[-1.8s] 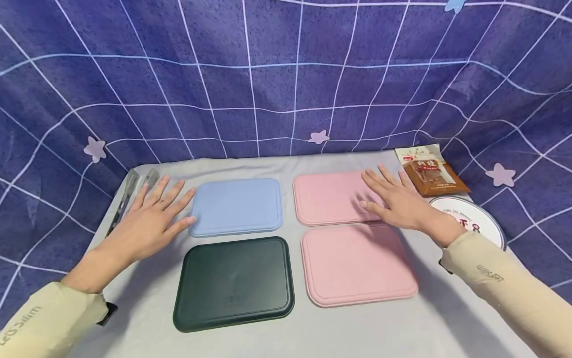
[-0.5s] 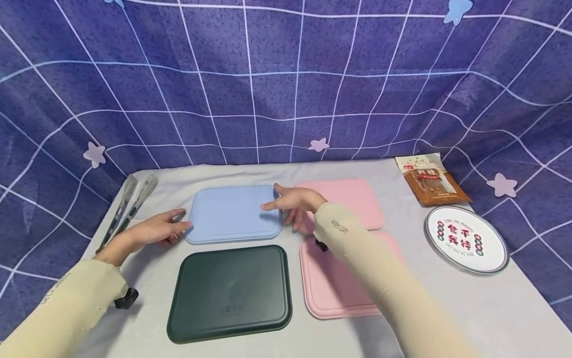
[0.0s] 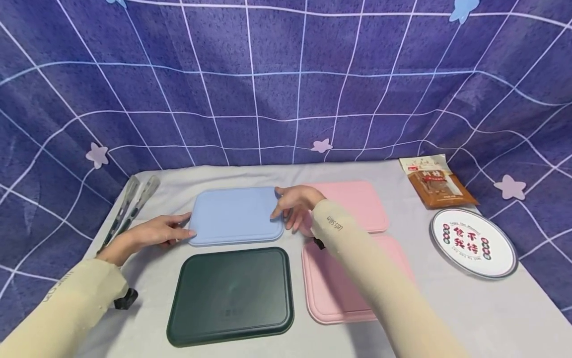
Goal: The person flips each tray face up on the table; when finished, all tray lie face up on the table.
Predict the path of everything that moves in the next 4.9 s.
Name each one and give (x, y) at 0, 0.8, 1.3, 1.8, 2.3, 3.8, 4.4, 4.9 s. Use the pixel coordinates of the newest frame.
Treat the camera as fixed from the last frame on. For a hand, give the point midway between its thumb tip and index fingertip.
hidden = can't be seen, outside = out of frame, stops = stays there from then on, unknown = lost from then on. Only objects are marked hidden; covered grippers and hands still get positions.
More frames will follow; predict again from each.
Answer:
light blue tray: (237, 215) (236, 213) (236, 209) (235, 203) (235, 200) (239, 192) (245, 198) (248, 198)
left hand: (187, 223) (185, 218) (185, 211) (186, 200) (189, 194) (202, 179) (208, 176) (215, 176)
right hand: (268, 202) (273, 203) (274, 202) (275, 202) (275, 202) (244, 156) (207, 142) (215, 149)

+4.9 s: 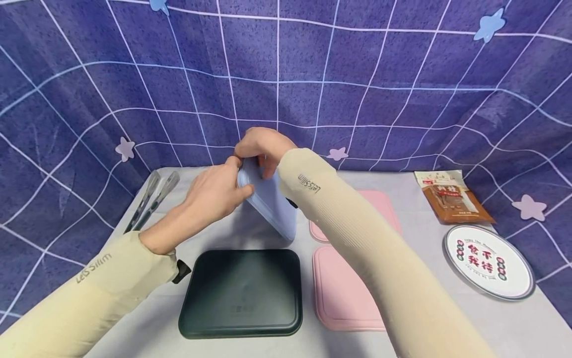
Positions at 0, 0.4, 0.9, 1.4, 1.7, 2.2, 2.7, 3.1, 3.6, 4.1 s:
light blue tray: (269, 199) (276, 198) (302, 186) (297, 182) (284, 182) (272, 186) (261, 192) (254, 198) (253, 206) (251, 210)
left hand: (238, 175) (254, 183) (230, 201) (224, 200) (223, 193) (212, 193) (202, 194) (196, 197) (200, 207) (200, 211)
right hand: (239, 150) (249, 144) (294, 136) (328, 148) (320, 154) (310, 164) (303, 182) (297, 189) (294, 200) (291, 206)

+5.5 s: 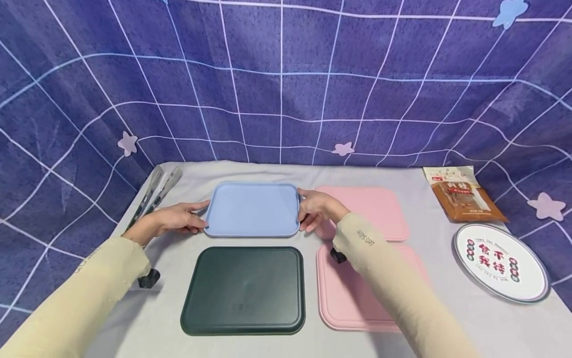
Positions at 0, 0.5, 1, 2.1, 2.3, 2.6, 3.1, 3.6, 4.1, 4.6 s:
left hand: (203, 214) (203, 213) (203, 214) (215, 180) (239, 180) (275, 181) (306, 206) (318, 233) (319, 233) (316, 220)
right hand: (292, 204) (293, 203) (293, 203) (318, 189) (352, 189) (393, 193) (401, 201) (391, 204) (393, 206) (395, 208)

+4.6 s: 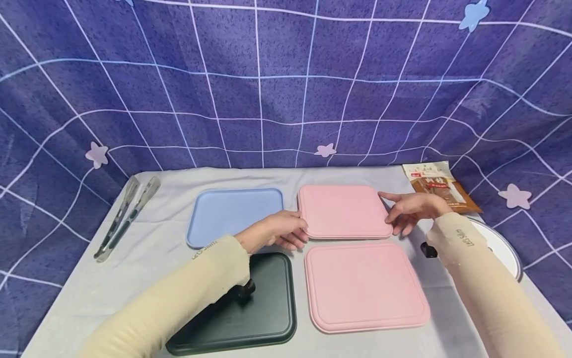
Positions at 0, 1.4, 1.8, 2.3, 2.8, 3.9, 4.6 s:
pink tray: (344, 212) (347, 203) (349, 201) (350, 201) (350, 200) (352, 197) (356, 204)
left hand: (301, 223) (306, 198) (312, 195) (318, 193) (320, 194) (322, 189) (325, 187)
right hand: (377, 206) (380, 205) (380, 206) (380, 206) (380, 207) (339, 166) (320, 174)

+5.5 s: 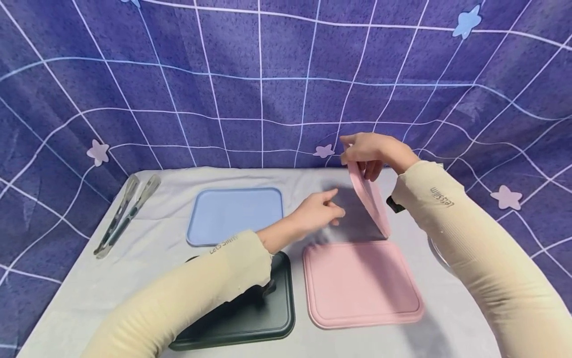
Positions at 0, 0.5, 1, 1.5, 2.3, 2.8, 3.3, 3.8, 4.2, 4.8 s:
pink tray: (368, 196) (383, 186) (385, 181) (386, 177) (365, 183) (354, 192) (349, 204) (345, 208) stops
left hand: (336, 199) (329, 211) (329, 218) (322, 205) (307, 194) (301, 193) (299, 203) (297, 207) stops
right hand: (336, 149) (363, 142) unknown

